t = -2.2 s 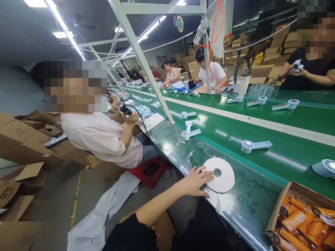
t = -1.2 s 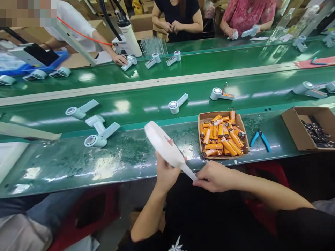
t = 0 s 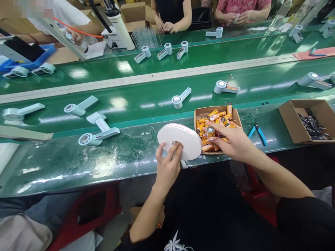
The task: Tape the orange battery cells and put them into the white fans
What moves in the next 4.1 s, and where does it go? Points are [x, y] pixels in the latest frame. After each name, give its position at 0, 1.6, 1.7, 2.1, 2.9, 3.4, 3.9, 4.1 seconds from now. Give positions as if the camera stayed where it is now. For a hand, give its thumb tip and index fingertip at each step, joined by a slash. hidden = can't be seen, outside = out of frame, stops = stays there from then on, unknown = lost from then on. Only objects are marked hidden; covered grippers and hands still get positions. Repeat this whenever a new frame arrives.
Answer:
white tape roll: [180, 142] [161, 144] stops
white handheld fan shell: [181, 98] [181, 98] [193, 94] [203, 97] [203, 102] [204, 97] [217, 96] [223, 91]
orange battery cell: [211, 131] hidden [245, 124] [255, 126] [209, 95] [217, 94] [226, 92] [231, 91]
left hand: [172, 156]/[183, 145] [183, 141]/[181, 127] [193, 105]/[190, 93] [197, 101]/[197, 101] [202, 97]/[202, 96] [204, 97]/[202, 97] [194, 112]/[195, 106] [165, 159]/[166, 146]

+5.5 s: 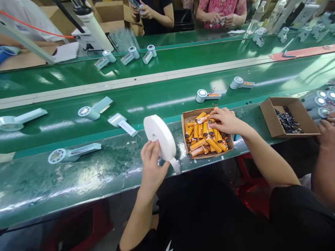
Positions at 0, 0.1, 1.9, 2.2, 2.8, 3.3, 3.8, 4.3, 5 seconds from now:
white tape roll: [160, 137] [167, 138] [148, 163] [148, 163] [148, 163] [148, 163] [148, 163] [148, 163] [148, 153]
white handheld fan shell: [122, 124] [122, 124] [139, 119] [155, 104] [157, 108] [160, 107] [161, 106] [165, 104] [165, 104]
orange battery cell: [213, 120] [214, 116] hidden hidden hidden [161, 101] [166, 106] [172, 102] [172, 102]
left hand: [166, 156]/[159, 139] [168, 154]/[167, 140] [148, 127]/[144, 115] [151, 107]/[158, 105] [156, 109]/[157, 109] [158, 103]/[160, 102] [159, 99]/[160, 100] [160, 138]/[158, 124] [165, 171]/[158, 157]

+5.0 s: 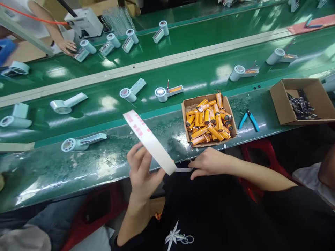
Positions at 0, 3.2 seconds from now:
white handheld fan shell: [132, 91] [157, 94]
left hand: [166, 159]/[156, 144] [159, 96]/[158, 99]
right hand: [189, 176]/[191, 167] [201, 110]/[203, 96]

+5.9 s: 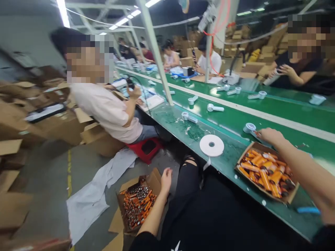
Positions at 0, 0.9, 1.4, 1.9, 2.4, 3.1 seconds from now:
white tape roll: [211, 145] [210, 150] [207, 146] [216, 152] [216, 153] [218, 157]
white handheld fan shell: [253, 130] [260, 133] stops
orange battery cell: [259, 134] [265, 136] stops
left hand: [173, 168]/[173, 170] [207, 163]/[212, 155] [198, 155]/[205, 146] [208, 162]/[216, 152] [208, 163]/[216, 153] [208, 165]/[218, 159]
right hand: [253, 130]/[256, 134] [207, 174]/[206, 170] [250, 161]/[252, 160] [248, 155]/[245, 158] [245, 157]/[247, 163] [253, 155]/[250, 154]

